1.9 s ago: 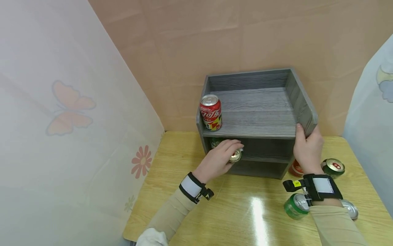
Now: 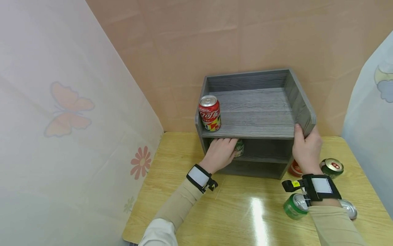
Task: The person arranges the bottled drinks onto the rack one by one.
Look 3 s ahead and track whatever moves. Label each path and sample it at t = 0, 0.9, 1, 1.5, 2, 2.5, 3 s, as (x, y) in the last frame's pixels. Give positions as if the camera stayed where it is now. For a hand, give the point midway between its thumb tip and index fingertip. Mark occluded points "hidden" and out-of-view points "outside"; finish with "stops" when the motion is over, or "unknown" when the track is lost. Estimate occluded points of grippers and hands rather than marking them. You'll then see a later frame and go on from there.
left hand: (242, 145) (241, 144) (241, 144) (241, 144) (239, 150) (225, 141) (203, 124)

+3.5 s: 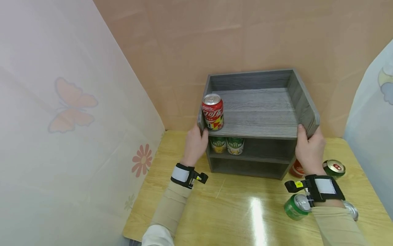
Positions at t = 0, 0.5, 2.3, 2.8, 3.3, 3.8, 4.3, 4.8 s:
small green soda can: (297, 206) (297, 206) (297, 206) (295, 205) (291, 203) (269, 186) (246, 172) (234, 165)
right hand: (309, 123) (310, 132) (305, 207) (302, 206) (297, 204) (279, 189) (255, 174) (245, 165)

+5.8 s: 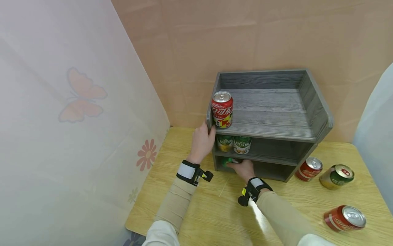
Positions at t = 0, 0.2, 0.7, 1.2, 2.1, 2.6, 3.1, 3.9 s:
right hand: (237, 161) (237, 160) (237, 160) (236, 159) (237, 152) (238, 155) (243, 160) (265, 171)

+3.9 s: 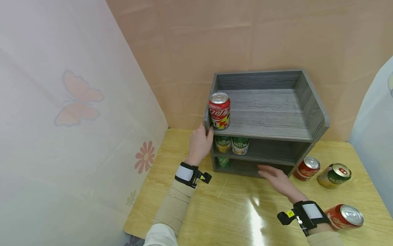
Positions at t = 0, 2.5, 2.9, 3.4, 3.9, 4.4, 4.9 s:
red Coca-Cola can with white band: (344, 217) (344, 217) (343, 217) (343, 216) (342, 210) (341, 199) (340, 187)
right hand: (263, 171) (354, 217) (353, 220) (356, 222) (356, 215) (354, 202) (351, 187)

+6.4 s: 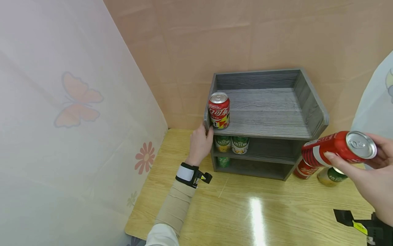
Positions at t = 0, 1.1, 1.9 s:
red Coca-Cola can with white band: (336, 150) (301, 119) (275, 110)
right hand: (355, 143) (313, 113) (285, 101)

